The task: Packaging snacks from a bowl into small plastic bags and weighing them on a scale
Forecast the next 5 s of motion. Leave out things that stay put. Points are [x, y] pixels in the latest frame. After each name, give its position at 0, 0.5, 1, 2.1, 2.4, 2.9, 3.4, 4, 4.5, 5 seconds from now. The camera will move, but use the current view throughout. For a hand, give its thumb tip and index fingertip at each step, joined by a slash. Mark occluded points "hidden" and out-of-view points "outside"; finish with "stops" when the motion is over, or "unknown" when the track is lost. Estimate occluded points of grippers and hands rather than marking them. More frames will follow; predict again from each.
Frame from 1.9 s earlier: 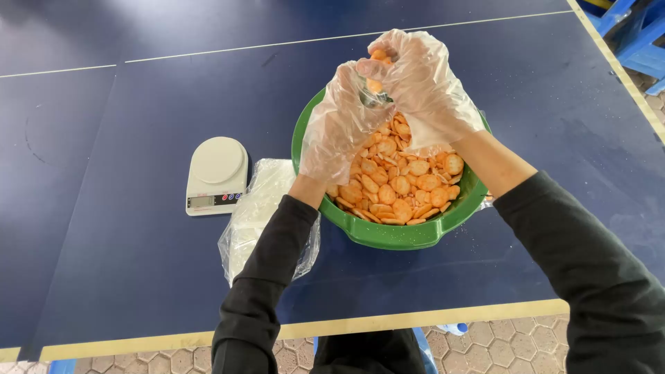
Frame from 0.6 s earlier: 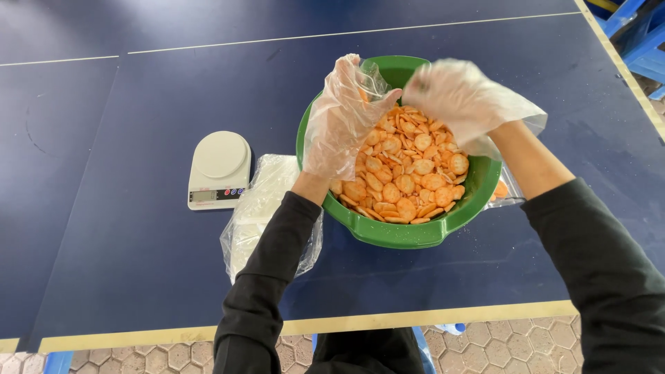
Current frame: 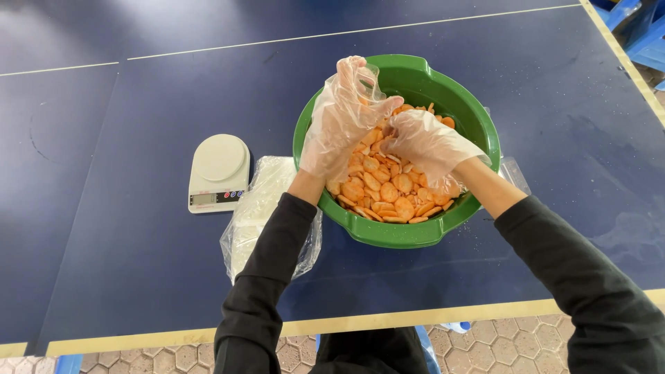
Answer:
small clear zip bag: [367, 93] [373, 100] [373, 101] [370, 102] [367, 104] [367, 107] [366, 109] [364, 109] [365, 93] [359, 92]
handful of orange crackers: [389, 133] [396, 63] [382, 69] [366, 94] hidden hidden hidden hidden hidden hidden
left hand: [400, 99]/[364, 67] [403, 107]/[365, 69] [403, 107]/[360, 60] [391, 105]/[356, 60] [386, 107]/[352, 62] [368, 125]/[335, 87] [341, 161]/[313, 130] [387, 104]/[353, 71] [392, 95]/[355, 69] [388, 87]/[355, 66]
right hand: [385, 146]/[390, 148] [392, 59]/[397, 51] [379, 68]/[388, 62] [369, 61]/[365, 59] [357, 71]/[355, 55] [351, 79]/[352, 55] [346, 92]/[347, 48] [346, 98]/[345, 57] [417, 103]/[418, 111] [421, 119]/[432, 130]

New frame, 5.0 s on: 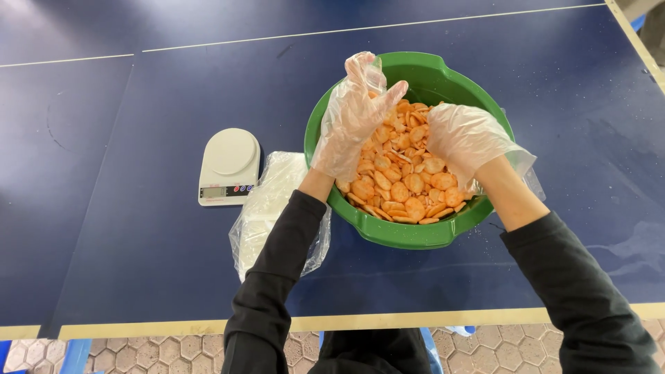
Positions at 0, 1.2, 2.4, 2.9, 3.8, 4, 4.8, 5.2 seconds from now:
small clear zip bag: [373, 88] [388, 94] [384, 110] [382, 93] [399, 97] [402, 98] [409, 99] [409, 101]
handful of orange crackers: hidden [385, 95] [382, 109] [379, 99] [395, 104] [397, 104] [402, 107] [403, 108]
round orange cracker: hidden hidden hidden hidden hidden hidden [434, 157] [451, 48]
left hand: [404, 84]/[371, 62] [416, 101]/[379, 71] [402, 95]/[396, 74] [411, 92]/[379, 57] [376, 82]/[383, 87] [379, 80]/[387, 83] [391, 83]/[395, 86] [392, 86]/[397, 91]
right hand: [436, 118]/[447, 129] [400, 71]/[408, 92] [375, 74]/[380, 99] [396, 86]/[393, 101] [445, 90]/[445, 102] [431, 163]/[423, 152] [437, 159]/[425, 154] [444, 42]/[456, 42]

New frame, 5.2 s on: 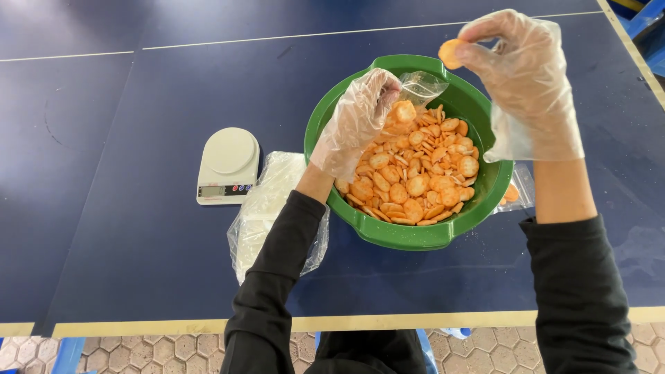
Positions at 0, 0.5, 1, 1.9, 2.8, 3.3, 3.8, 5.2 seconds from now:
small clear zip bag: [409, 104] [408, 105] [407, 107] [397, 113] [249, 83] [209, 146] [221, 150] [221, 150]
round orange cracker: [452, 53] [418, 95] [412, 103] hidden hidden hidden hidden hidden
left hand: [394, 89]/[398, 94] [390, 89]/[396, 95] [391, 89]/[394, 94] [387, 84]/[385, 99] [214, 74]/[217, 76] [179, 143]/[180, 147] [157, 156]/[158, 165] [175, 150]/[167, 171]
right hand: [445, 47]/[457, 47] [428, 65]/[430, 65] [420, 70]/[418, 98] [404, 74]/[411, 88] [429, 150]/[425, 135] [424, 154]/[421, 136] [425, 150]/[425, 137] [430, 150]/[426, 138]

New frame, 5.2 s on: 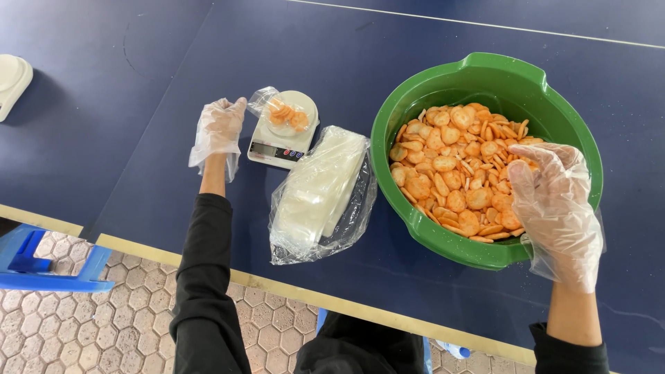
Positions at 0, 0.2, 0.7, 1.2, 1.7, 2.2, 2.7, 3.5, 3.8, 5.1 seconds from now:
small clear zip bag: [283, 112] [283, 112] [293, 116] [303, 79] [434, 81] [436, 69] [441, 86] [483, 122] [477, 130] [478, 129]
round orange cracker: hidden hidden hidden hidden hidden hidden [479, 133] [503, 100] hidden hidden
left hand: [241, 101]/[230, 120] [255, 105]/[245, 117] [272, 101]/[266, 101] [301, 44]/[295, 56] [439, 39]/[433, 48] [438, 26]/[434, 38] [448, 43]/[445, 48] [501, 98]/[497, 104] [500, 100]/[498, 106] [468, 106]/[465, 99]
right hand: [515, 167]/[514, 153] [514, 168]/[514, 154] [515, 170]/[514, 157] [503, 166]/[500, 157] [427, 154]/[420, 147] [425, 144]/[421, 132] [496, 139]/[486, 133] [521, 81]/[521, 83] [505, 109]/[497, 103] [508, 106]/[509, 98]

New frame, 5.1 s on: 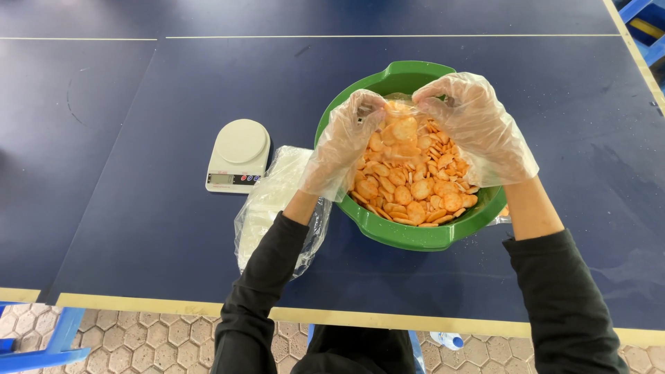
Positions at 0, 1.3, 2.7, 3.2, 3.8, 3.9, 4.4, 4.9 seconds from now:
small clear zip bag: [400, 129] [388, 133] [395, 107] [395, 113] [398, 124] [397, 124] [403, 123] [404, 131]
left hand: [386, 111]/[384, 105] [379, 109]/[383, 114] [416, 130]/[379, 85] [398, 126]/[382, 92] [403, 135]/[394, 100] [406, 137]/[393, 106] [410, 147]/[398, 104] [412, 138]/[397, 101]
right hand: [413, 105]/[414, 98] [399, 106]/[406, 112] [405, 86]/[408, 101] [396, 94]/[402, 103] [407, 117]/[411, 115] [403, 120]/[411, 117] [424, 118]/[421, 122] [409, 120]/[409, 120]

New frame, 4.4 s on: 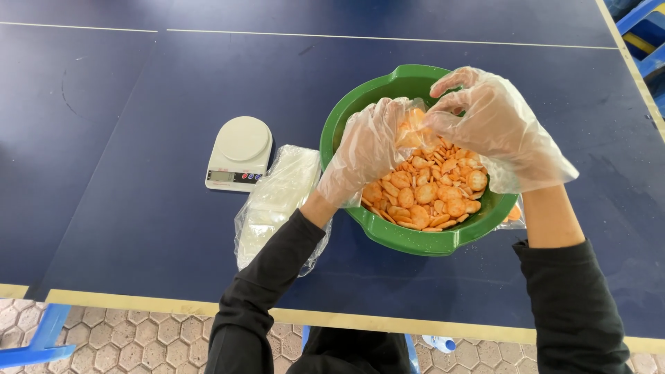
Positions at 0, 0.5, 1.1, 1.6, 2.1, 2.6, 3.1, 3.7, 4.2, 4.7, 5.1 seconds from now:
small clear zip bag: [414, 127] [414, 134] [409, 134] [404, 130] [396, 123] [402, 133] [394, 129] [234, 106] [237, 153] [234, 145] [235, 128]
left hand: [418, 151]/[407, 106] [421, 141]/[406, 104] [419, 142]/[406, 119] [416, 131]/[403, 107] [415, 127]/[391, 98] [404, 128]/[394, 105] [384, 110]/[372, 107] [198, 100]/[201, 104] [196, 127]/[199, 128] [205, 126]/[207, 127] [199, 127]/[200, 128]
right hand: [438, 122]/[434, 127] [421, 124]/[420, 124] [409, 129]/[409, 130] [403, 124]/[396, 125] [405, 130]/[410, 128] [422, 112]/[421, 109] [414, 105]/[426, 72] [410, 110]/[417, 89] [407, 118]/[409, 96] stops

